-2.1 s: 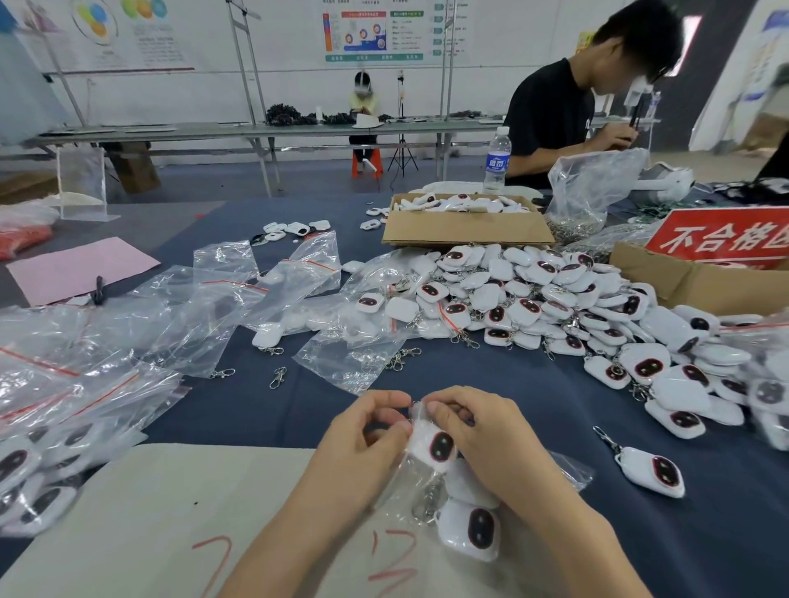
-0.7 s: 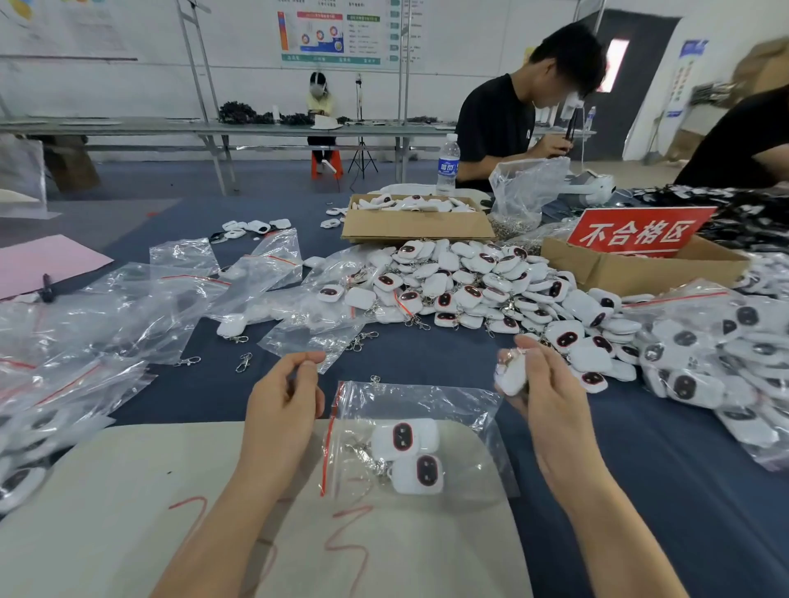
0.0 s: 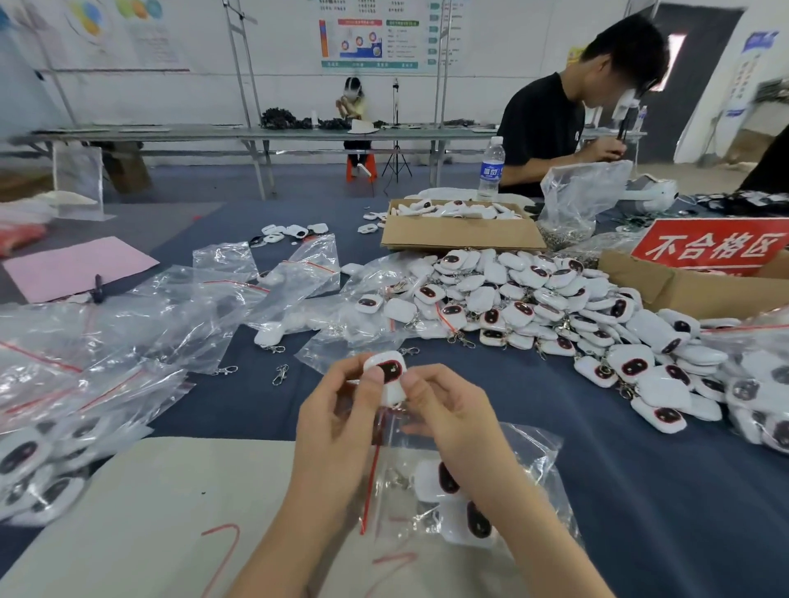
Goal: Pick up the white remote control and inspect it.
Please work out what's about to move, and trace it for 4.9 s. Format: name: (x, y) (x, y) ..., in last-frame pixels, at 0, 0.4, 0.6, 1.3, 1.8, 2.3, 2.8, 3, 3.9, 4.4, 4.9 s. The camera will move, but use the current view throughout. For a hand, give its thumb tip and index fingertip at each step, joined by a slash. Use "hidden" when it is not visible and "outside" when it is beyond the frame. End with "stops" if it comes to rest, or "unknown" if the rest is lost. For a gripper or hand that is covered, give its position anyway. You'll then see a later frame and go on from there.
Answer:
white keychain remote: (386, 376) (390, 381) (391, 381) (401, 379) (401, 378) (402, 378) (404, 383) (404, 382) (386, 382) (413, 381) (389, 389)
left hand: (376, 367)/(386, 359) (378, 369)/(401, 359) (380, 369)/(403, 362) (398, 379)/(415, 352) (404, 387)/(409, 345) (406, 387)/(414, 350) (388, 390)/(397, 379) (394, 387)/(397, 381) (368, 369)/(378, 359) (397, 378)/(418, 364) (385, 398)/(399, 355)
right hand: (403, 375)/(393, 381) (400, 378)/(391, 368) (399, 380)/(391, 370) (412, 370)/(397, 364) (414, 370)/(402, 365) (417, 372)/(403, 365) (411, 384)/(400, 374) (413, 384)/(401, 369) (399, 390)/(385, 354) (404, 388)/(416, 380) (400, 395)/(404, 367)

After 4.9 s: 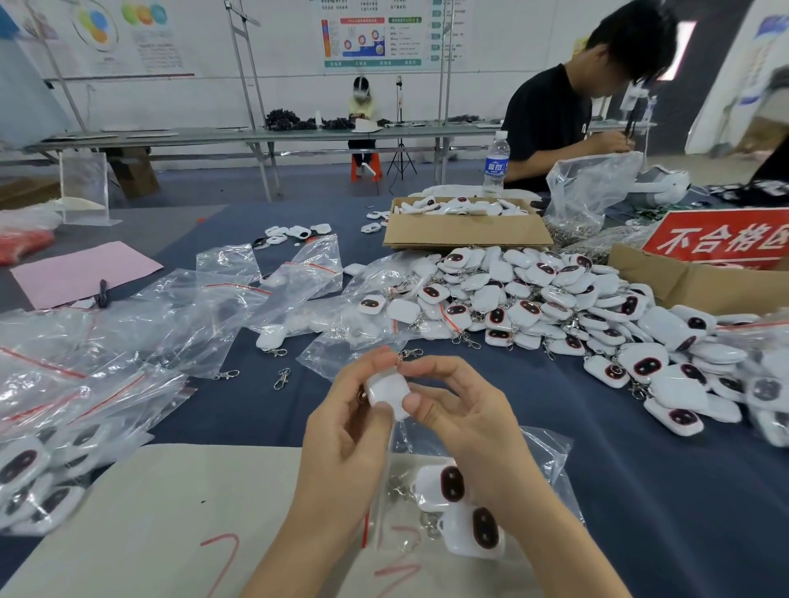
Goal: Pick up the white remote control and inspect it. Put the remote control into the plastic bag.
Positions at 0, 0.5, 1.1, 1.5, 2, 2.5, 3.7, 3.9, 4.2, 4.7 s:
white keychain remote: (390, 393) (404, 397) (411, 392) (366, 376) (381, 441) (424, 440) (444, 454) stops
white keychain remote: (607, 371) (607, 371) (607, 371) (607, 371) (607, 371) (607, 371) (578, 372) (574, 372) (557, 372) (435, 419)
left hand: (386, 402)/(399, 358) (394, 395)/(404, 379) (393, 381)/(425, 390) (339, 379)/(350, 359) (364, 422)/(371, 399) (402, 433)/(401, 399) (321, 410)/(357, 387) (321, 411)/(358, 388) (324, 411)/(359, 388) (412, 386)/(421, 381)
right hand: (401, 400)/(404, 371) (406, 395)/(407, 388) (414, 390)/(410, 367) (459, 356)/(451, 321) (432, 399)/(421, 391) (415, 410)/(411, 411) (576, 375)/(587, 350) (562, 368)/(569, 354) (553, 379)/(544, 350) (434, 416)/(417, 412)

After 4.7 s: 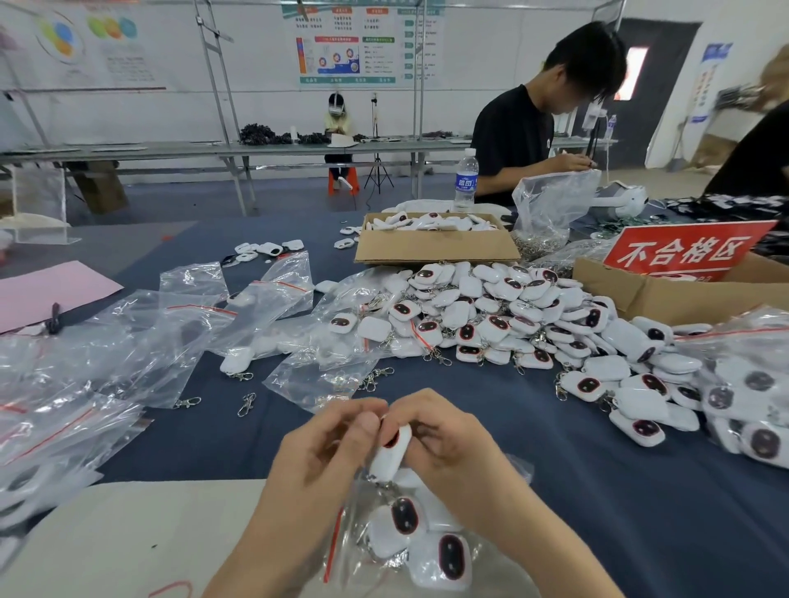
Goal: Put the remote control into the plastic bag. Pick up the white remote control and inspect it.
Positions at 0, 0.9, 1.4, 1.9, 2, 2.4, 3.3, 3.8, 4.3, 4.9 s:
white keychain remote: (390, 451) (367, 418) (368, 422) (373, 420) (375, 420) (375, 418) (369, 419) (372, 415) stops
left hand: (375, 412)/(386, 405) (371, 410)/(376, 394) (371, 414)/(383, 396) (379, 420)/(390, 391) (387, 422)/(390, 391) (389, 427)/(386, 387) (379, 422)/(379, 402) (384, 425)/(379, 404) (371, 425)/(375, 399) (369, 407)/(392, 400)
right hand: (401, 439)/(381, 438) (388, 421)/(373, 391) (386, 414)/(374, 395) (391, 410)/(383, 391) (391, 410)/(383, 391) (392, 410)/(382, 388) (386, 424)/(380, 407) (399, 420)/(392, 411) (390, 423)/(374, 399) (383, 428)/(387, 401)

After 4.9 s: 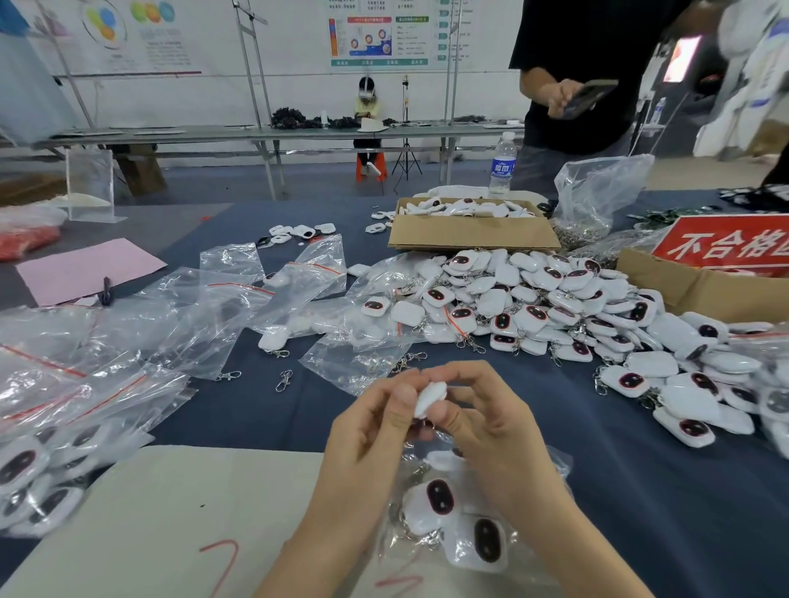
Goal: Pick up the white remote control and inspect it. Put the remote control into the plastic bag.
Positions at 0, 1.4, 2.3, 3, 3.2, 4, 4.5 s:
clear zip bag with red seal: (464, 501) (464, 501) (458, 501) (455, 502) (458, 502) (475, 496) (486, 500)
white keychain remote: (429, 398) (425, 409) (336, 385) (352, 461) (364, 463) (400, 451) (410, 471)
left hand: (411, 388)/(432, 384) (407, 392)/(423, 388) (308, 363)/(329, 395) (331, 441)/(343, 436) (344, 448)/(361, 448) (380, 433)/(381, 407) (412, 437)/(433, 410)
right hand: (426, 410)/(430, 384) (440, 400)/(422, 378) (430, 439)/(402, 426) (422, 443)/(408, 423) (422, 443)/(408, 426) (417, 436)/(399, 410) (415, 431)/(393, 402)

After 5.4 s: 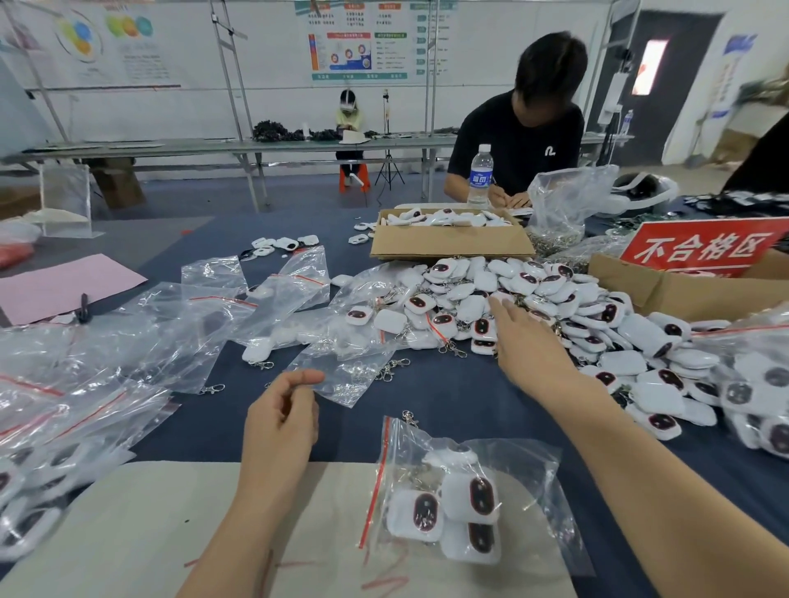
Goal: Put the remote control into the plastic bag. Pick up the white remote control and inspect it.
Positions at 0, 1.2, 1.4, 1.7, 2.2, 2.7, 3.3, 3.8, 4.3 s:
white keychain remote: hidden (368, 387) (373, 392) (373, 396) (384, 396) (384, 390) (388, 390) (390, 385) (389, 393)
left hand: (300, 391)/(323, 380) (357, 368)/(376, 369) (361, 382)/(381, 369) (365, 379)/(386, 371) (381, 394)/(399, 372) (388, 399)/(394, 371) (378, 400)/(387, 377) (373, 384)/(377, 367) (379, 400)/(381, 389)
right hand: (508, 342)/(498, 293) (382, 379)/(381, 365) (389, 383)/(381, 376) (388, 389)/(380, 381) (396, 387)/(387, 383) (402, 383)/(390, 376) (393, 393)/(389, 380) (402, 396)/(393, 381) (402, 397)/(387, 371)

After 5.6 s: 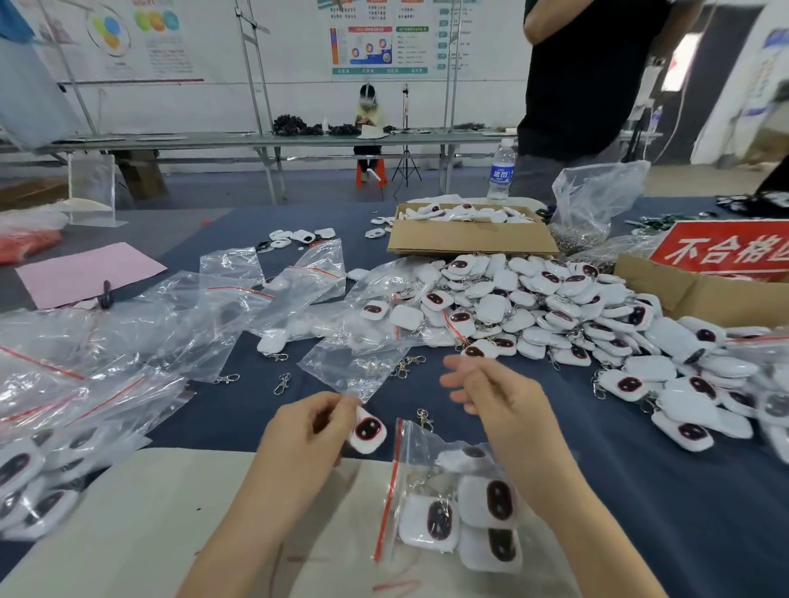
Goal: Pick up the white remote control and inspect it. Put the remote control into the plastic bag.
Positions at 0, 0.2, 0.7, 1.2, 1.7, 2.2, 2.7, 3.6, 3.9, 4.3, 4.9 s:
white keychain remote: (365, 430) (390, 454) (428, 464) (423, 476) stops
white keychain remote: (478, 351) (478, 351) (478, 351) (478, 351) (478, 351) (473, 357) (457, 367) (422, 379) (422, 384) (421, 385) (424, 376)
left hand: (351, 402)/(363, 420) (380, 421)/(388, 435) (398, 439)/(407, 457) (339, 418)/(378, 414) (332, 413)/(366, 419) (332, 410)/(362, 418) (374, 368)/(391, 362) (417, 373)/(429, 363) (428, 389)/(434, 365) (421, 392)/(429, 365) (420, 382)/(426, 370)
right hand: (465, 363)/(444, 361) (420, 417)/(411, 419) (406, 436)/(399, 416) (458, 368)/(444, 360) (512, 373)/(507, 354) (470, 360)/(478, 345) (456, 361)/(461, 360) (431, 372)/(425, 365) stops

